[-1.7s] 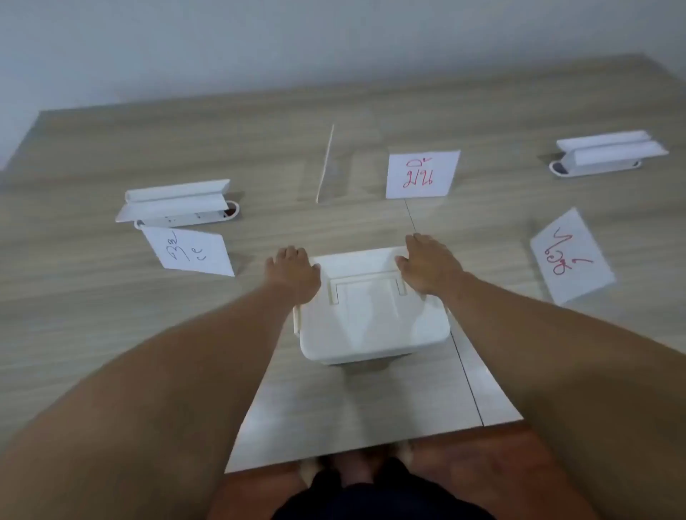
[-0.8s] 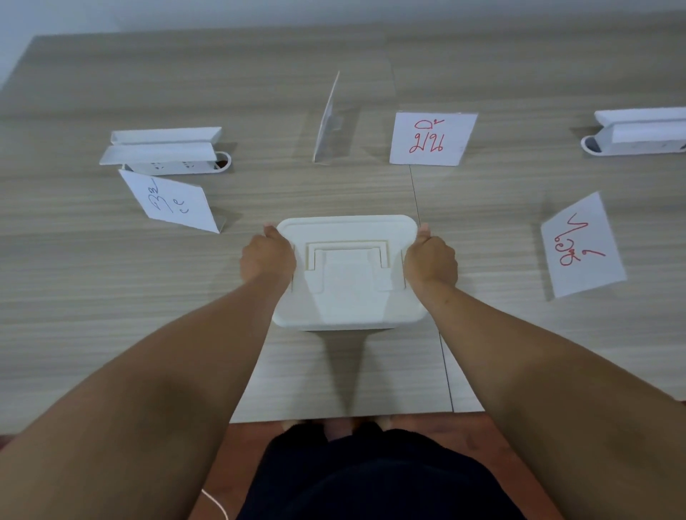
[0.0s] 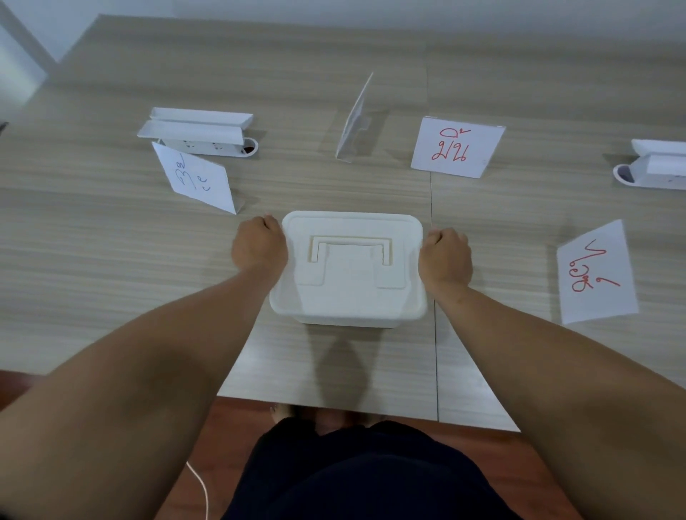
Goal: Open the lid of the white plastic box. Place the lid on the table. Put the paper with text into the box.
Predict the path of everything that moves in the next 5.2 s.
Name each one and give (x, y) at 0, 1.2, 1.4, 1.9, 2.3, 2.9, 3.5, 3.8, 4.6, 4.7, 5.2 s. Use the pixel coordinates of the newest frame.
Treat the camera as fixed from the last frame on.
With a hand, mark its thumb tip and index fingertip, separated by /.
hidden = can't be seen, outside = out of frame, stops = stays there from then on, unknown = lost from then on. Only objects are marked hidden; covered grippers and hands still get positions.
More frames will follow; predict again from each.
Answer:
white plastic box lid: (349, 265) (363, 223) (351, 210) (311, 201) (215, 210) (199, 267) (194, 276) (197, 287) stops
paper card with blue text: (196, 178) (196, 178) (196, 178) (196, 178) (196, 178) (196, 178) (196, 178) (196, 178) (201, 178) (207, 175) (265, 149)
left hand: (263, 214)/(269, 236) (240, 193)/(268, 189) (238, 180)/(248, 137) (184, 196)/(200, 197) (112, 220)/(140, 209) (124, 271)/(135, 271) (130, 276)/(118, 276) (118, 245)/(113, 242) (178, 168)/(178, 160) (182, 165)/(180, 158) (240, 136)/(239, 127)
right hand: (438, 229)/(432, 244) (429, 234)/(423, 232) (413, 231)/(399, 224) (341, 175)/(347, 185) (245, 200)/(252, 199) (201, 272)/(224, 268) (187, 279)/(210, 271) (201, 232)/(218, 235) (221, 174)/(225, 170) (233, 173)/(233, 173) (311, 137)/(308, 135)

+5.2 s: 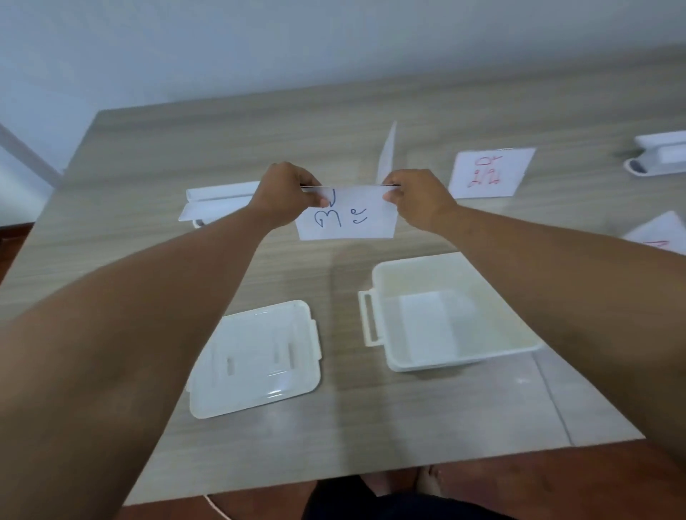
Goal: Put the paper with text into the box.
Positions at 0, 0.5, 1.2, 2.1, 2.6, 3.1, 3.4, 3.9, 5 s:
paper card with blue text: (346, 212) (472, 294) (460, 350) stops
paper card with red text ไอซ์: (659, 236) (659, 236) (659, 236) (659, 236) (672, 278) (662, 236) (569, 221) (446, 317) hidden
left hand: (332, 205)/(327, 197) (455, 280)/(442, 275) (441, 319)/(428, 320) (659, 228)/(642, 226) (668, 247)/(683, 234) (669, 203)/(658, 201) (557, 193)/(550, 186) (428, 302)/(423, 292) (467, 214)/(456, 225)
right hand: (399, 194)/(392, 192) (521, 270)/(518, 271) (513, 309)/(504, 313) outside outside outside (659, 192)/(642, 195) (506, 286)/(495, 287) (571, 224)/(553, 221)

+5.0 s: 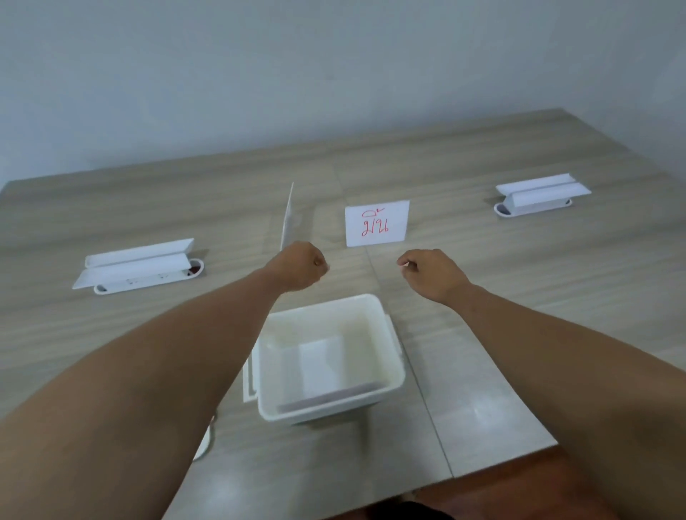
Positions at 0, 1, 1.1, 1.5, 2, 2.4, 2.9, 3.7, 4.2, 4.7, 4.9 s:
paper card with red text มิ้น: (376, 223) (379, 219) (379, 221) (377, 221) (364, 214) (321, 287) (319, 373) hidden hidden hidden hidden
left hand: (325, 264)/(320, 274) (351, 217)/(353, 211) (351, 219)/(354, 219) (352, 213)/(351, 216) (342, 192)/(329, 204) (294, 267)/(289, 269) (290, 361)/(292, 362) (272, 286)/(269, 291) (243, 197)/(248, 189) (266, 197)/(273, 179) (283, 195)/(283, 187)
right hand: (409, 265)/(400, 263) (410, 217)/(404, 196) (409, 216)/(403, 200) (403, 204)/(404, 206) (392, 190)/(393, 191) (356, 260)/(358, 257) (357, 346)/(356, 341) (346, 286)/(342, 292) (300, 213)/(300, 225) (279, 219)/(293, 234) (289, 218)/(293, 230)

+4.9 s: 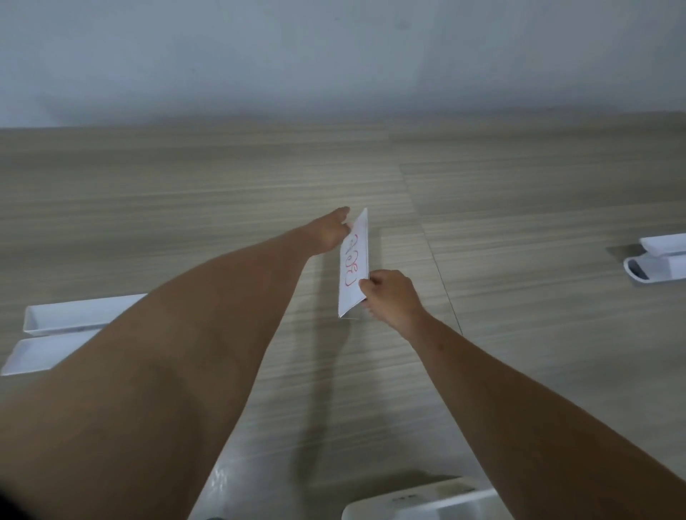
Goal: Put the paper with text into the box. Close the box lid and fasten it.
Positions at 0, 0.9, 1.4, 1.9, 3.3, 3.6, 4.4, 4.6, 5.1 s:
white plastic box lid: outside outside outside outside outside outside (168, 517) (184, 480) (440, 418)
paper card with red text จอย: (354, 263) (385, 274) (405, 413) (408, 476) hidden hidden hidden hidden hidden
left hand: (346, 228)/(344, 210) (414, 266)/(385, 258) outside outside outside outside outside outside outside
right hand: (364, 284)/(365, 298) (518, 330)/(490, 321) (565, 508)/(532, 480) outside outside outside outside outside outside

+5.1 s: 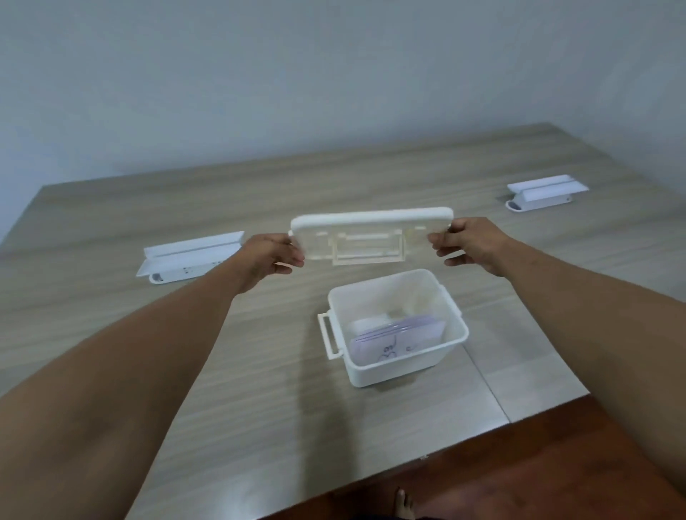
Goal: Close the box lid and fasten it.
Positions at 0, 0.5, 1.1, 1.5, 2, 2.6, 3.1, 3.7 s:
white plastic box lid: (372, 233) (388, 287) (377, 322) (375, 321) (373, 320) (374, 318) (368, 318) (360, 303)
left hand: (300, 260)/(307, 255) (358, 281)/(345, 293) (354, 327)/(333, 314) (351, 323)/(333, 321) (348, 317)/(338, 323) (376, 319)/(352, 314) (360, 291)/(327, 303) (346, 274)/(317, 267)
right hand: (432, 240)/(433, 238) (447, 264)/(460, 277) (440, 296)/(447, 293) (437, 291)/(439, 305) (438, 287)/(446, 298) (427, 306)/(435, 288) (412, 282)/(436, 279) (401, 268)/(423, 265)

